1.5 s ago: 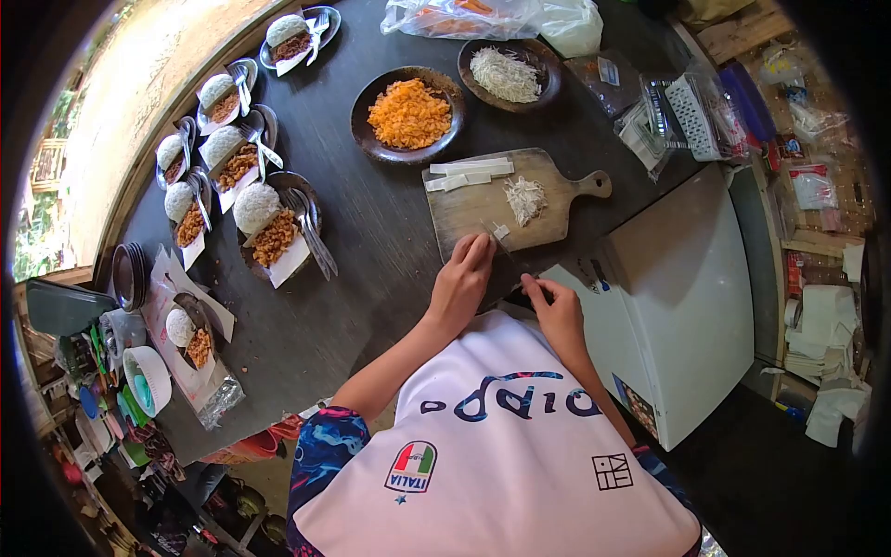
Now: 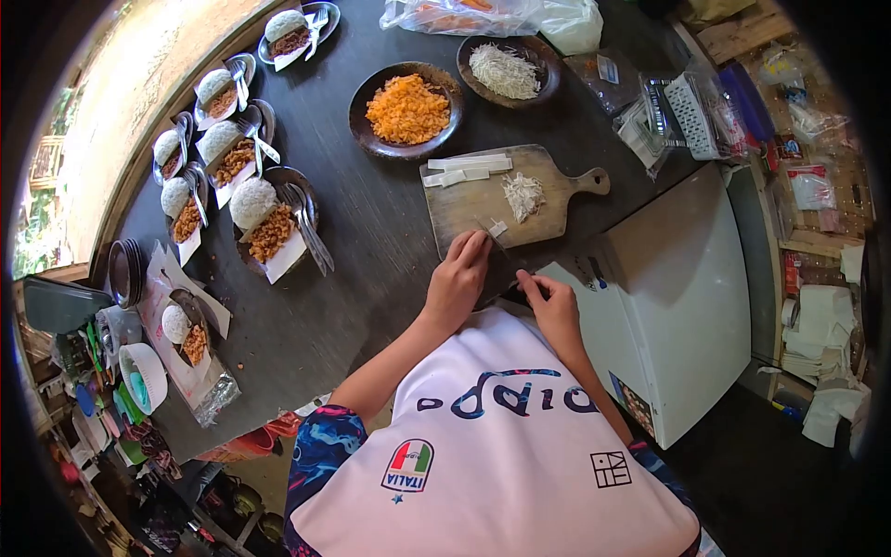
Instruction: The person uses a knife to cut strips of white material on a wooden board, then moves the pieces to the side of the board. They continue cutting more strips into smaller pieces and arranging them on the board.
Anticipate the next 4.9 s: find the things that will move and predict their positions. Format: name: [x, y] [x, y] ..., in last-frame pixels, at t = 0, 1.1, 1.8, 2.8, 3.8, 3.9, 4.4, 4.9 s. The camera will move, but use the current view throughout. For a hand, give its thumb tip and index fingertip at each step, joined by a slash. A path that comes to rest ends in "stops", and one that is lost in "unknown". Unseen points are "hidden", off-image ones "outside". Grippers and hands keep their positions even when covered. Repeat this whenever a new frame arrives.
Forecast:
left hand: [479, 264]/[486, 238] [489, 252]/[501, 227] [499, 258]/[500, 229] [500, 263]/[500, 232] [497, 266]/[494, 232] stops

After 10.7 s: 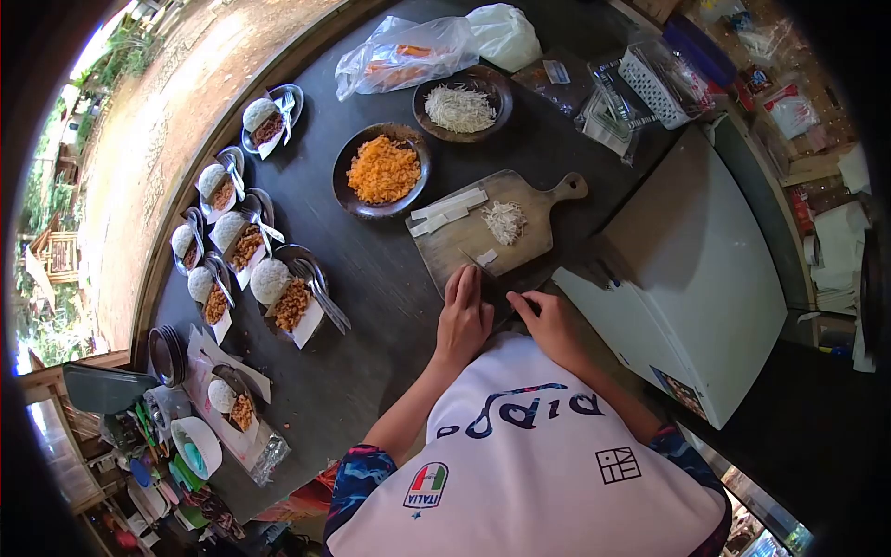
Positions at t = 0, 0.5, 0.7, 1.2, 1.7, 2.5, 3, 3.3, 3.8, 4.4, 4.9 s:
kitchen knife with dark handle: [500, 284] [511, 281] [526, 263] [526, 272] [522, 274] [517, 272] [516, 270] stops
left hand: [484, 305]/[475, 272] [469, 294]/[474, 271] [464, 286]/[470, 267] [483, 279]/[495, 253] [482, 286]/[490, 254] stops
right hand: [510, 299]/[521, 304] [521, 286]/[526, 303] [532, 271]/[540, 286] [533, 282]/[539, 292] [533, 288]/[542, 292] [524, 283]/[534, 288] [524, 283]/[535, 287] [522, 283]/[533, 289] [525, 287]/[537, 290] [524, 285]/[533, 289] [520, 285]/[529, 290]

